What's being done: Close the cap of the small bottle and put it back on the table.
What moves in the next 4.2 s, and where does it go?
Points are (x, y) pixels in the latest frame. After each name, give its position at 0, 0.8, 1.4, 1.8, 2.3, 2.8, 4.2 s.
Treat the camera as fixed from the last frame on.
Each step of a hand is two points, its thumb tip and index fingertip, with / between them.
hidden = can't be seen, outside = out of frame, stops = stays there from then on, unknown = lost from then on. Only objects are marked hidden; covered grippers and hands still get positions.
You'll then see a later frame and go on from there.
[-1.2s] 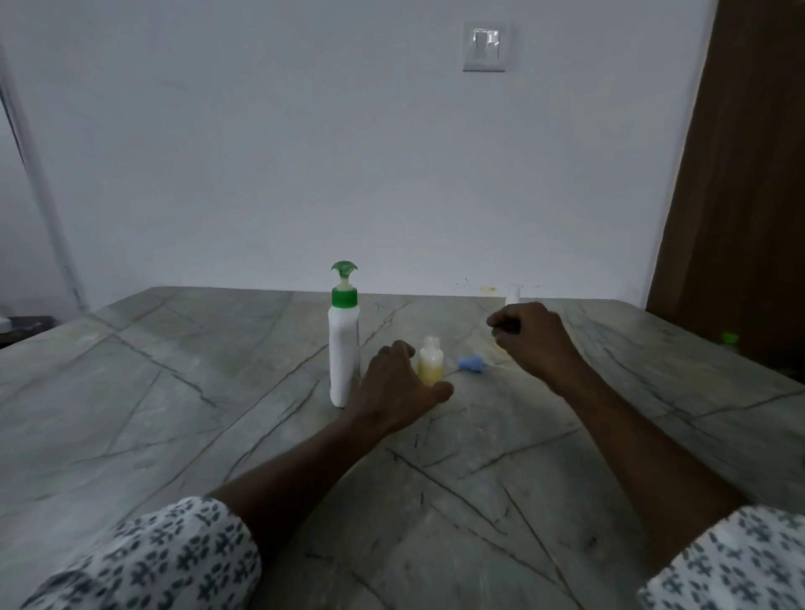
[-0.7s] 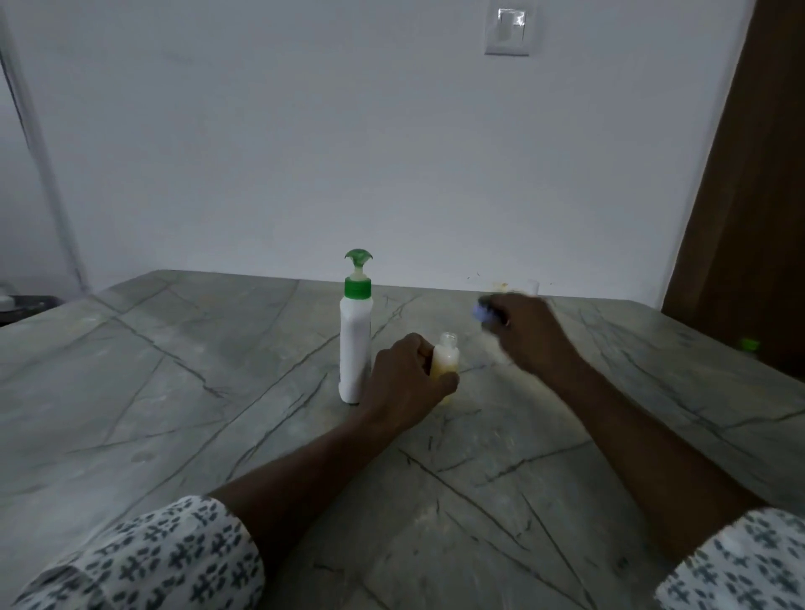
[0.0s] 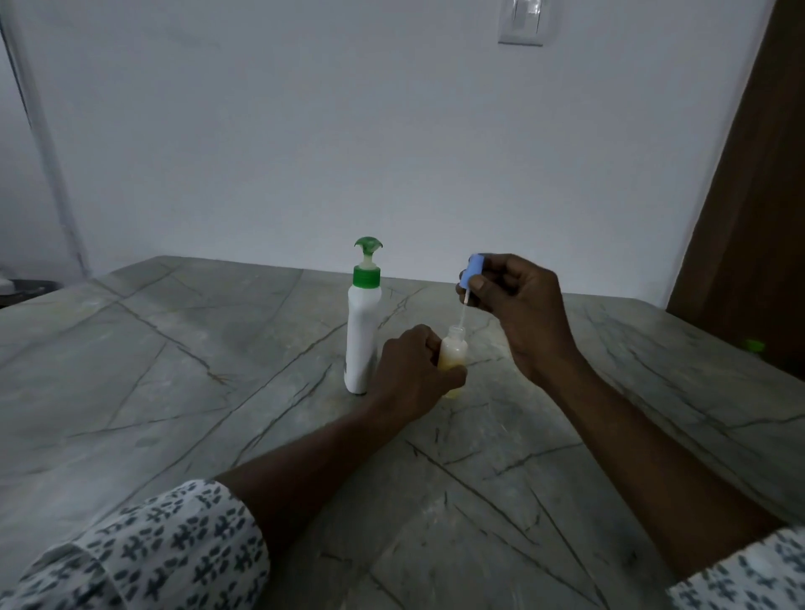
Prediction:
blue spray cap with tube: (472, 272) (460, 314) (458, 324) (458, 324) (460, 322) (461, 324) (495, 259)
small clear bottle of yellow liquid: (453, 357) (452, 364) (453, 365) (453, 365) (452, 365) (453, 365) (486, 302)
left hand: (467, 370)/(442, 352) (467, 369)/(443, 355) (468, 367)/(439, 359) (469, 367)/(440, 358) (469, 367)/(438, 359) (470, 368)/(439, 359) (457, 349)/(442, 321)
right hand: (473, 282)/(470, 263) (463, 324)/(461, 302) (462, 327)/(452, 303) (460, 332)/(450, 320) (447, 327)/(466, 333) (452, 330)/(451, 318) (480, 266)/(513, 274)

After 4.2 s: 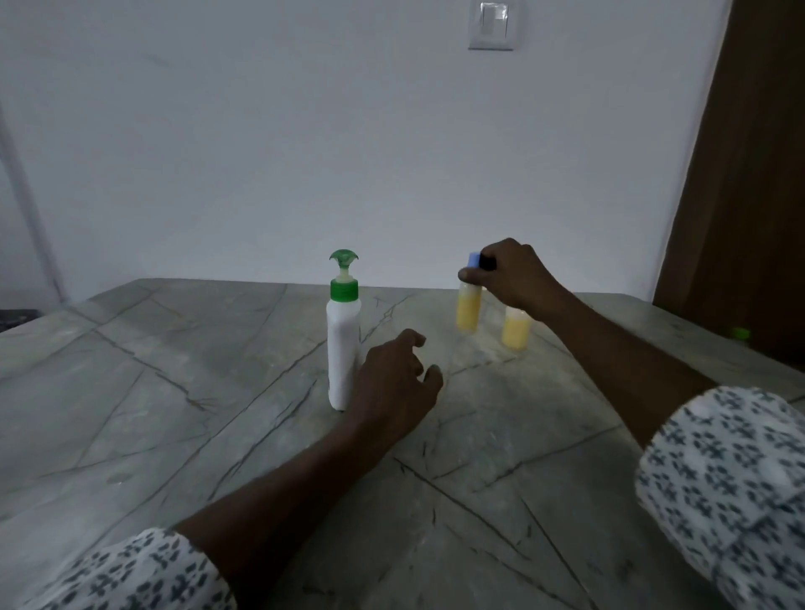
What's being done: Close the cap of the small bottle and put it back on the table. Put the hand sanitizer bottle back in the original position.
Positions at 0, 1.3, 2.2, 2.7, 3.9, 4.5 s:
blue spray cap with tube: (473, 265) (456, 293) (451, 295) stops
small clear bottle of yellow liquid: (468, 308) (452, 328) stops
white sanitizer bottle with green pump: (342, 345) (342, 345) (355, 341) (358, 342) (362, 338) (374, 290)
left hand: (441, 358)/(424, 330) (458, 346)/(442, 332) (359, 342)/(338, 314) (373, 341)/(348, 315) (338, 354)/(332, 311) (302, 335)/(286, 313)
right hand: (460, 273)/(493, 279) (438, 286)/(467, 279) (379, 256)/(371, 264) (338, 244)/(363, 244) (330, 338)/(390, 300) (343, 306)/(406, 255)

